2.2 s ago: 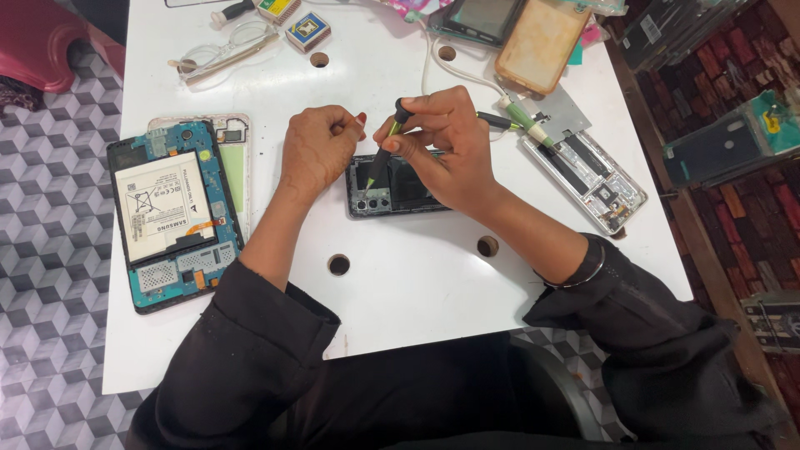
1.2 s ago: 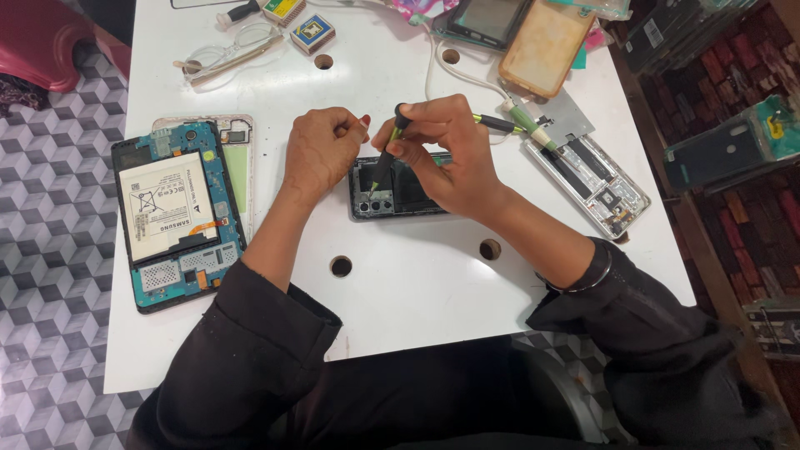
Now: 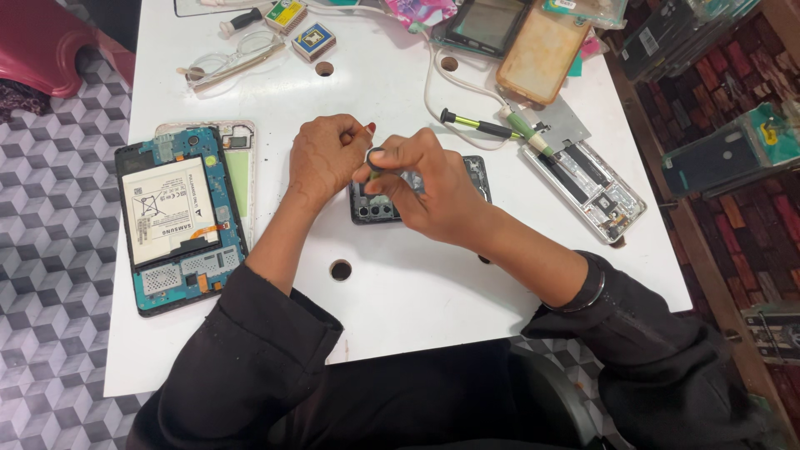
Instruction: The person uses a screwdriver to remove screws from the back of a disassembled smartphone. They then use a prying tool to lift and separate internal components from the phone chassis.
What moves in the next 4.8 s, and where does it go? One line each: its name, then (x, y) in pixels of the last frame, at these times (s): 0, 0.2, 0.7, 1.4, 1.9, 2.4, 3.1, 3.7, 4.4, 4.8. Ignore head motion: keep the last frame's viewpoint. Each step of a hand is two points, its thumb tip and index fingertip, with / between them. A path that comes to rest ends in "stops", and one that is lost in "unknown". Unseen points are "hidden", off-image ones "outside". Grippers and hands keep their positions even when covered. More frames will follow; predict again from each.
black and green precision screwdriver: (375, 171) (381, 171) (381, 169) (368, 162) (370, 160) (392, 140) (409, 150) (407, 153) (420, 132) (418, 150)
left hand: (370, 133)/(365, 147) (370, 134)/(367, 145) (376, 135)/(362, 156) (358, 188)/(350, 163) (355, 200)/(345, 167) (356, 203)/(351, 164) (251, 122)/(243, 118) (253, 135)/(249, 137) (352, 120)/(355, 121) (370, 137)/(381, 132)
right hand: (371, 180)/(381, 157) (365, 200)/(400, 146) (369, 197)/(399, 151) (369, 186)/(378, 135) (367, 179)/(377, 133) (370, 153)/(410, 96) (389, 137)/(382, 99) (384, 144)/(379, 106) (394, 130)/(404, 76) (391, 146)/(390, 128)

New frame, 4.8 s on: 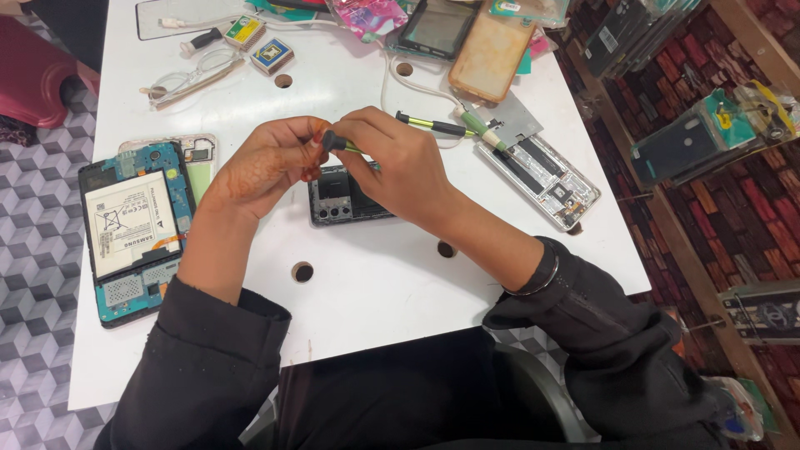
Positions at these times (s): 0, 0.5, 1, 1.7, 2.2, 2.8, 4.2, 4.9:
black and green precision screwdriver: (365, 153) (373, 151) (379, 137) (377, 137) (375, 133) (380, 131) (360, 186) (351, 189)
left hand: (324, 144)/(336, 139) (324, 139)/(335, 135) (307, 149)/(309, 139) (331, 203)/(324, 170) (331, 210)/(325, 176) (334, 208)/(328, 178) (309, 175)/(319, 165) (312, 177)/(320, 166)
right hand: (339, 151)/(334, 133) (345, 148)/(337, 134) (345, 134)/(348, 120) (348, 132)/(351, 118) (336, 130)/(339, 130) (339, 134)/(340, 139) (338, 183)/(326, 182) (338, 186)/(318, 185)

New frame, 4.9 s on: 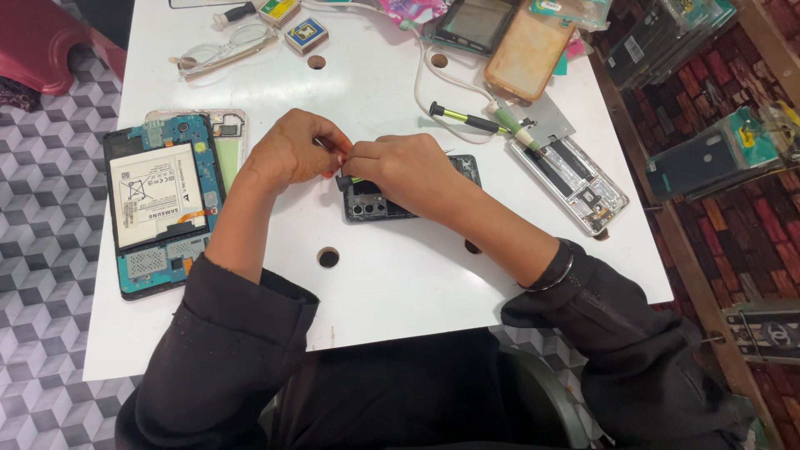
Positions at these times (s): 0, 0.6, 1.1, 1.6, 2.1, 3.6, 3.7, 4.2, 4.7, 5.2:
black and green precision screwdriver: (381, 179) (380, 177) (379, 178) (379, 178) (412, 116) (371, 121) (369, 125) (353, 139) stops
right hand: (368, 174)/(349, 172) (370, 176)/(347, 171) (360, 182)/(348, 170) (358, 181)/(345, 169) (413, 85)/(392, 103) (357, 152)/(386, 59) (353, 154)/(387, 59) (354, 156)/(359, 93) (357, 148)/(366, 99) (355, 155)/(364, 107)

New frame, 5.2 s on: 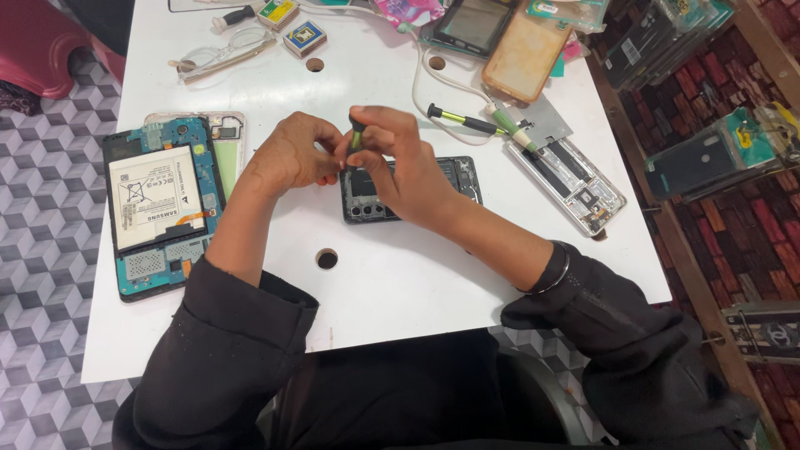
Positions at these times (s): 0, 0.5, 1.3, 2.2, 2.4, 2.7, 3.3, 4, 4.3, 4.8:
black and green precision screwdriver: (354, 146) (355, 147) (346, 156) (355, 150) (358, 153) (363, 142) (362, 151) (356, 149) (351, 158) (348, 168)
left hand: (338, 168)/(340, 164) (344, 175)/(339, 144) (344, 243)/(362, 157) (366, 244)/(372, 146) (374, 239)/(357, 138) (387, 231)/(359, 148) (372, 241)/(346, 158) (371, 243)/(349, 154) (370, 241)/(349, 175) (368, 238)/(354, 185)
right hand: (353, 157)/(362, 110) (357, 156)/(365, 117) (349, 171)/(347, 123) (353, 166)/(360, 120) (362, 170)/(369, 127) (353, 162)/(372, 103) (349, 178)/(372, 122) (353, 162)/(362, 118) (340, 179)/(355, 130) (337, 187)/(354, 144)

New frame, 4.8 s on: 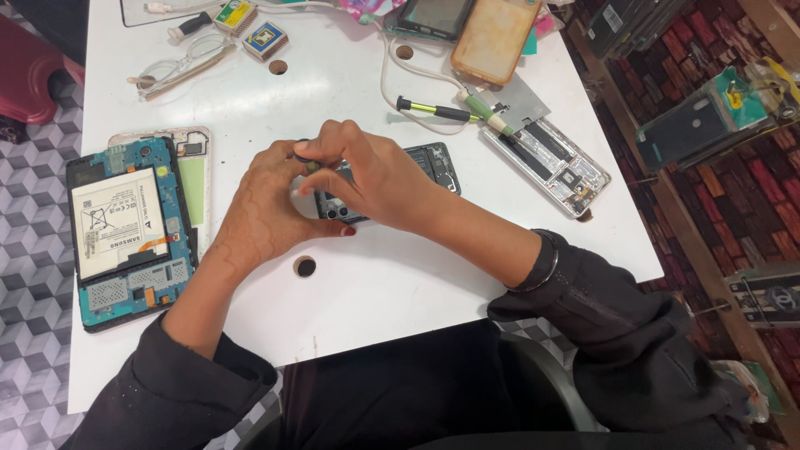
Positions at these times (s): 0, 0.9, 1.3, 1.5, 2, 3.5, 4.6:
black and green precision screwdriver: (312, 167) (369, 114) (356, 118) (333, 127) (324, 133) (332, 159) (361, 168)
left hand: (348, 237)/(329, 183) (344, 233)/(307, 187) (186, 149)/(203, 140) (212, 153)/(234, 135) (224, 162)/(241, 151) (288, 161)/(297, 142) (309, 156)/(308, 153)
right hand: (304, 188)/(315, 142) (354, 112)/(376, 59) (337, 122)/(361, 80) (319, 141)/(331, 100) (309, 147)/(318, 107) (327, 159)/(301, 129) (313, 158)/(313, 126)

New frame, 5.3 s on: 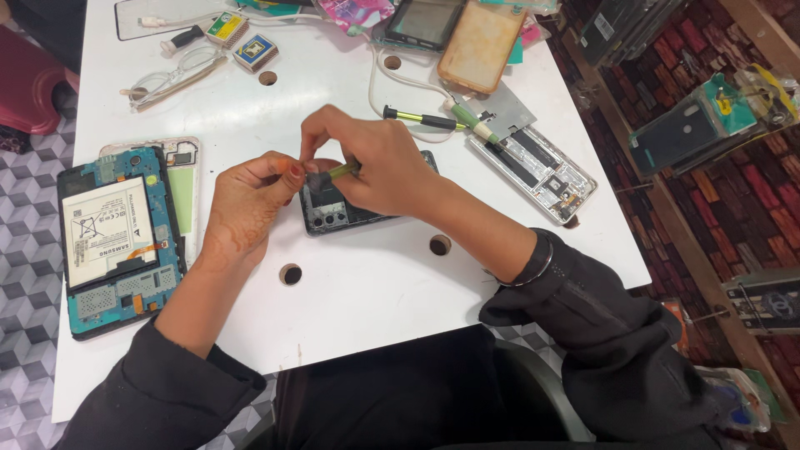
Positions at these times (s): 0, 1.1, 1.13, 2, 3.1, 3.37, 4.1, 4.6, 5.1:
black and green precision screwdriver: (350, 167) (358, 163) (357, 163) (363, 154) (418, 77) stops
black smartphone with back removed: (370, 193) (362, 189) (361, 188) (360, 189) (353, 181) stops
left hand: (304, 169)/(307, 172) (340, 243)/(313, 172) (340, 243)/(314, 173) (338, 242)/(315, 177) (332, 233)/(306, 181) stops
right hand: (332, 169)/(314, 145) (349, 175)/(317, 149) (349, 174)/(317, 148) (353, 157)/(323, 136) (379, 94)/(386, 72) (385, 94)/(390, 69) (391, 89)/(390, 59) (387, 93)/(386, 64) (384, 92)/(388, 64)

